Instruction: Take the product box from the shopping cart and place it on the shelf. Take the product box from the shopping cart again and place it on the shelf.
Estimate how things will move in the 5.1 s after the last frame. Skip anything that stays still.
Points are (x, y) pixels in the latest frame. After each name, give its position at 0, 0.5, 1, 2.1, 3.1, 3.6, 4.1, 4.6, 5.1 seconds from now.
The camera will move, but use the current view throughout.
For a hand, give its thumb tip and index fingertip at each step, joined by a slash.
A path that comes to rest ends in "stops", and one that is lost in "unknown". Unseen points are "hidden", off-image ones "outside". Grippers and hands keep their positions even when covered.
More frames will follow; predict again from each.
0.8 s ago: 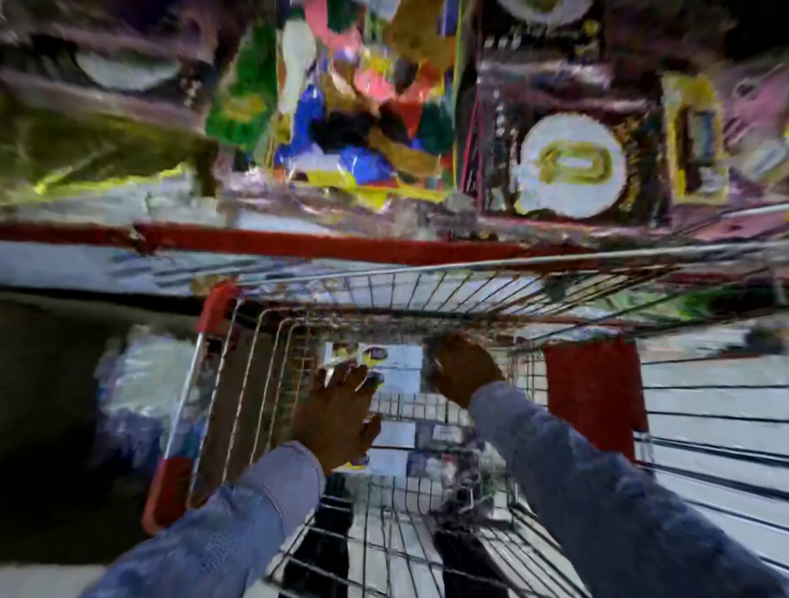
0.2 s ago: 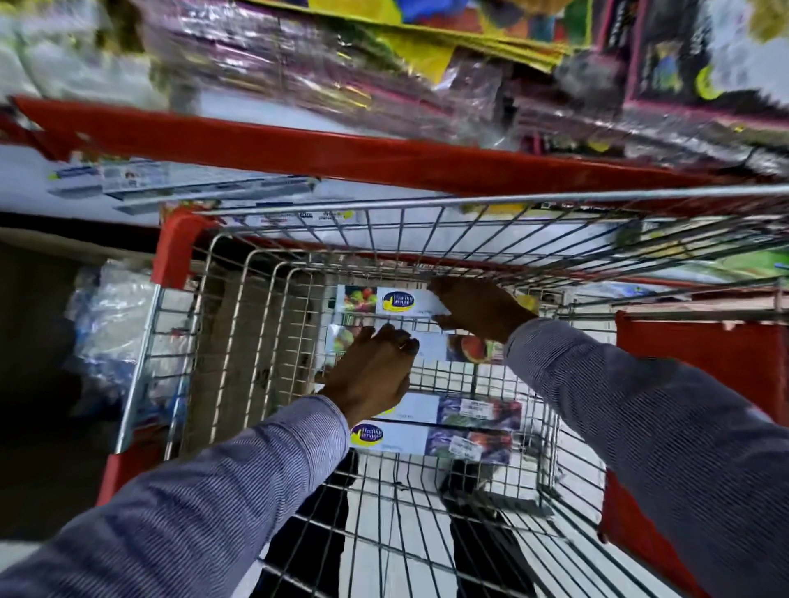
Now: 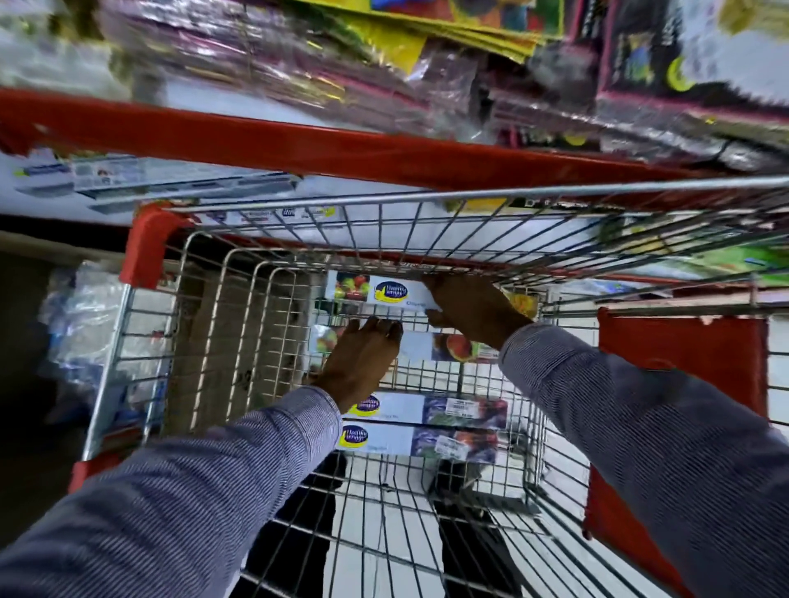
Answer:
white cling wrap box with fruit pictures: (428, 295) (473, 288) hidden hidden hidden hidden hidden hidden hidden
white cling wrap box with watermelon picture: (406, 345) (424, 377) hidden hidden hidden hidden hidden hidden hidden
white and purple cling wrap box: (419, 409) (419, 409) (419, 409) (419, 409) (419, 409) (419, 409) (419, 409) (419, 409) (416, 392)
white and purple cling wrap box: (412, 441) (412, 441) (412, 441) (412, 441) (412, 441) (412, 441) (412, 441) (412, 441) (395, 446)
left hand: (368, 353)/(390, 324) (377, 424)/(396, 353) unknown
right hand: (431, 306)/(429, 268) (464, 328)/(481, 268) unknown

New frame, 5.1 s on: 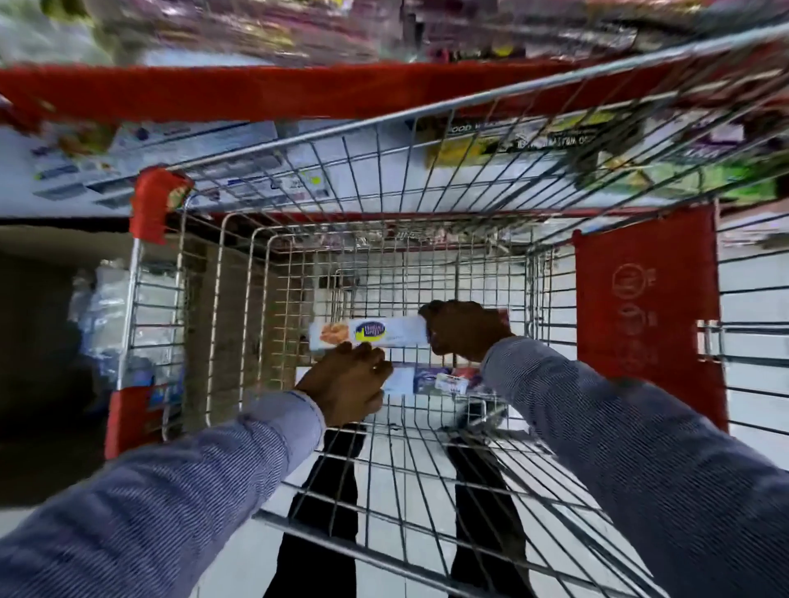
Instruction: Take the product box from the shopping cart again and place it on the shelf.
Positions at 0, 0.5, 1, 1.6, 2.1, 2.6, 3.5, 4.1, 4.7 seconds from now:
white and purple cling wrap box: (409, 332) (411, 287) hidden hidden hidden hidden hidden hidden hidden
white and purple cling wrap box: (394, 381) (390, 373) (297, 186) hidden hidden hidden hidden hidden hidden
left hand: (376, 396)/(377, 371) (368, 377)/(378, 350) (262, 333)/(271, 103) unknown
right hand: (437, 342)/(431, 322) (436, 306)/(437, 275) unknown

